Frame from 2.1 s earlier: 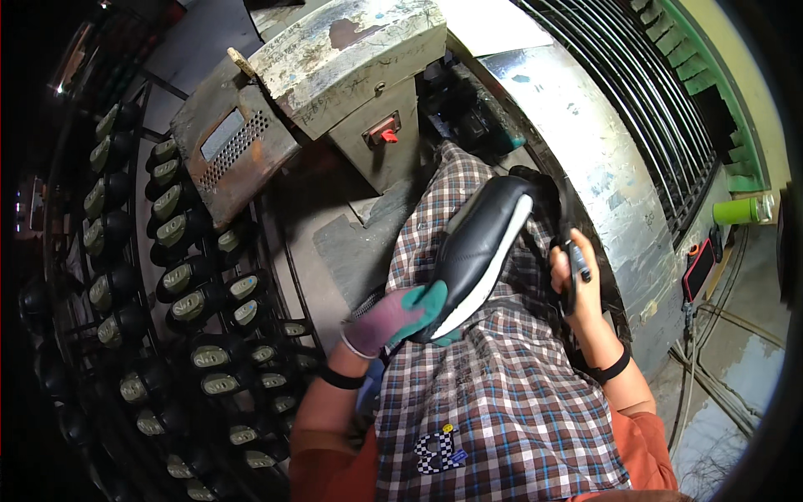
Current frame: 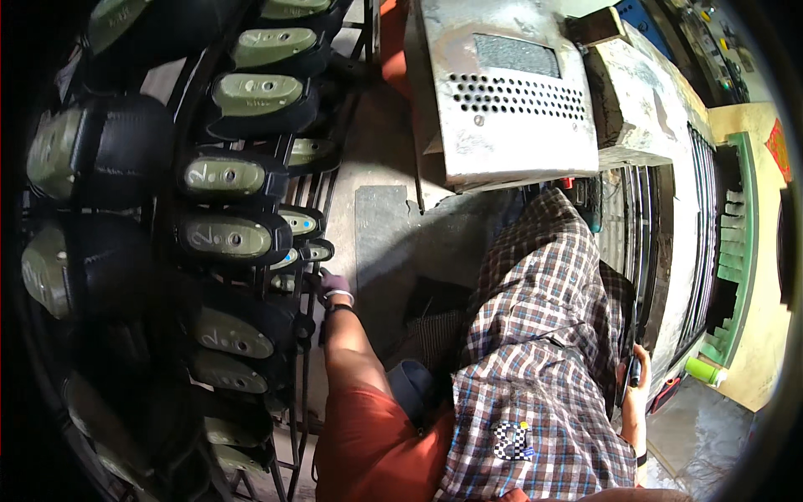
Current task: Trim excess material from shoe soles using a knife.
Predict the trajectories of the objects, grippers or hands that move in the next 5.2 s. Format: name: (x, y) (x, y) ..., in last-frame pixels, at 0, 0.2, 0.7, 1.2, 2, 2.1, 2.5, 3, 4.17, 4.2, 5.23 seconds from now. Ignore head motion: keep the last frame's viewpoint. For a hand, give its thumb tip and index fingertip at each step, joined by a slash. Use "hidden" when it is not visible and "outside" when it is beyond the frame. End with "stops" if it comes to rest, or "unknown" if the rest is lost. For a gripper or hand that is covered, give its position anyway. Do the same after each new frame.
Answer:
scissors and silver pen: (630, 365) (633, 354) (623, 390) (613, 401) (607, 390) (610, 389) (628, 379) (666, 390) (672, 393) (662, 383) (618, 383)
left hand: (325, 269)/(312, 263) (344, 294)/(332, 290) (519, 254)/(515, 228) (570, 276)/(574, 254) (559, 287)/(562, 264) (566, 287)/(569, 262) (570, 291)/(575, 265) (557, 277)/(561, 252) (551, 267)/(551, 245) (552, 267)/(552, 244) (665, 280)/(669, 259)
right hand: (620, 367)/(634, 349) (623, 355)/(638, 336) (618, 399)/(634, 387) (611, 401)/(623, 398) (600, 395)/(615, 384) (604, 392)/(619, 381) (620, 385)/(637, 378) (666, 399)/(668, 371) (658, 405)/(681, 384) (650, 389)/(671, 373) (617, 385)/(629, 380)

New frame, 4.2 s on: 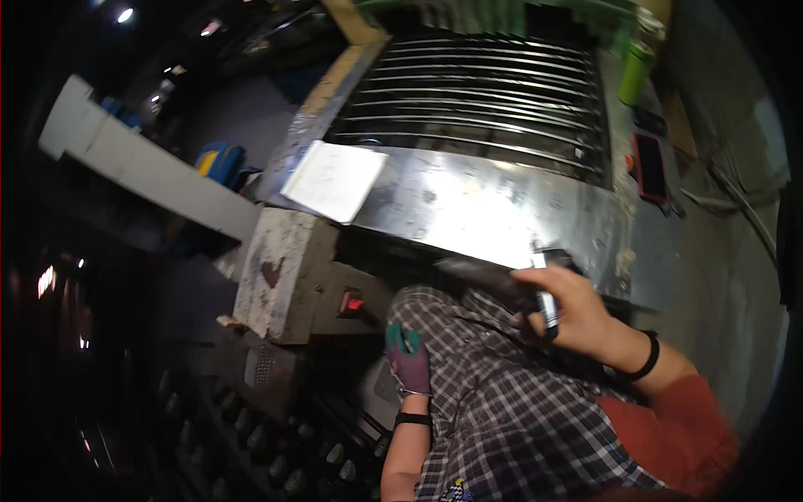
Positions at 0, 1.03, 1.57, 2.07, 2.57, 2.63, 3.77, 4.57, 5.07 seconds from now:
scissors and silver pen: (533, 290) (616, 245) (616, 248) (613, 250) (606, 251) (608, 249) (614, 250) (606, 258) (607, 256)
left hand: (415, 335)/(399, 327) (470, 190)/(451, 175) (471, 189)/(456, 177) (470, 191)/(455, 180) (467, 193)/(454, 180) (466, 192)/(454, 180) (469, 192)/(456, 181) (457, 201)/(443, 187) (459, 198)/(447, 185)
right hand: (530, 315)/(519, 275) (617, 249)/(620, 225) (620, 241)/(620, 228) (614, 250)/(615, 229) (614, 243)/(608, 226) (619, 242)/(612, 228) (614, 241)/(616, 224) (602, 271)/(607, 246) (605, 267)/(608, 241)

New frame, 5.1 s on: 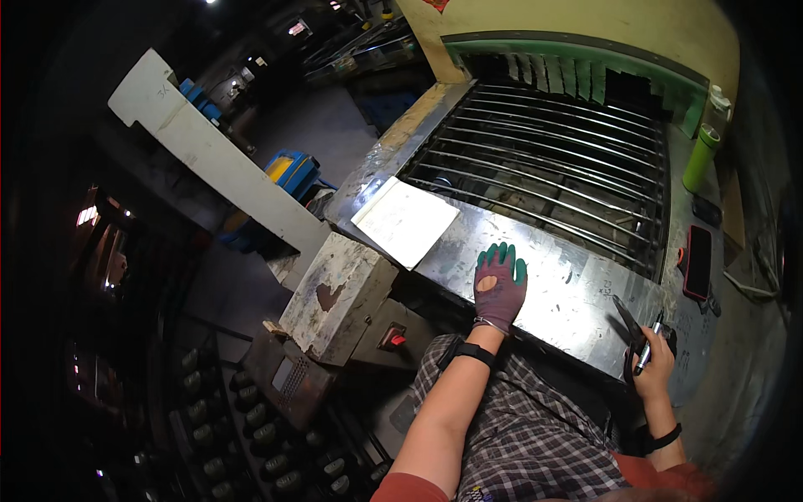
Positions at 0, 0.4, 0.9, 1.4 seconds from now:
right hand: (637, 353)/(645, 329) (638, 349)/(645, 325) (648, 332)/(658, 309) (658, 312)/(647, 293)

